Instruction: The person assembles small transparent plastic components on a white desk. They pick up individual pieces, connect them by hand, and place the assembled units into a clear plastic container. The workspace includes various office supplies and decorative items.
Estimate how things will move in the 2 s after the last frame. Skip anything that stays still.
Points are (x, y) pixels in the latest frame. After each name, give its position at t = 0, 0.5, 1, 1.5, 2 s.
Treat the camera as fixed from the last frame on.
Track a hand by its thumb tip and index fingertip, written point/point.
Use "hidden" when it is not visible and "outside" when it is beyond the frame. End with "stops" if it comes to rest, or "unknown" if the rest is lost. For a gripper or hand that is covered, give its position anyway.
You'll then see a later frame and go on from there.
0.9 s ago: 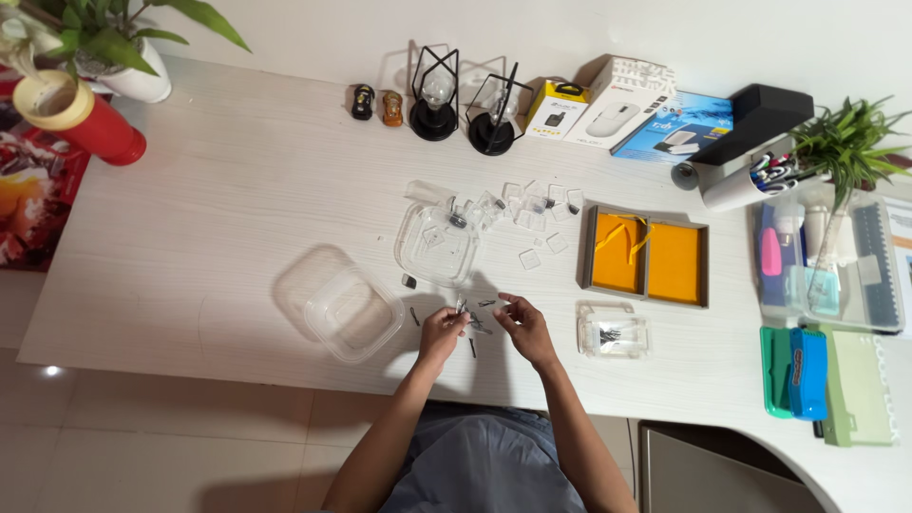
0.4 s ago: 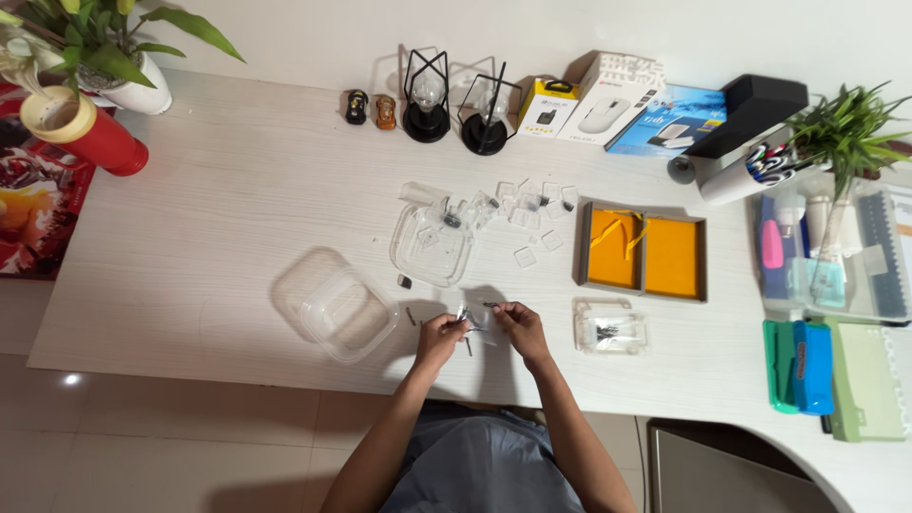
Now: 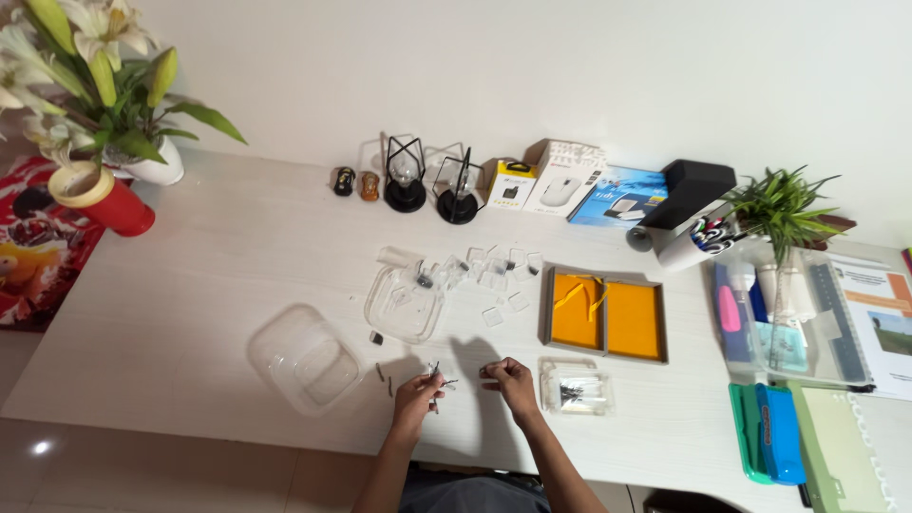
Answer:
bunch of thin clear plastic pieces with dark tips: (436, 378) (447, 367) (453, 361) (455, 360) hidden
thin clear plastic piece with dark tip: (484, 372) (500, 360) (489, 362) (479, 354) hidden
left hand: (440, 378)/(442, 381) (452, 368)/(454, 373) (456, 360)/(457, 366) (463, 360)/(446, 351) (495, 383)/(496, 352)
right hand: (492, 367)/(492, 372) (505, 356)/(503, 353) (495, 355)/(485, 365) stops

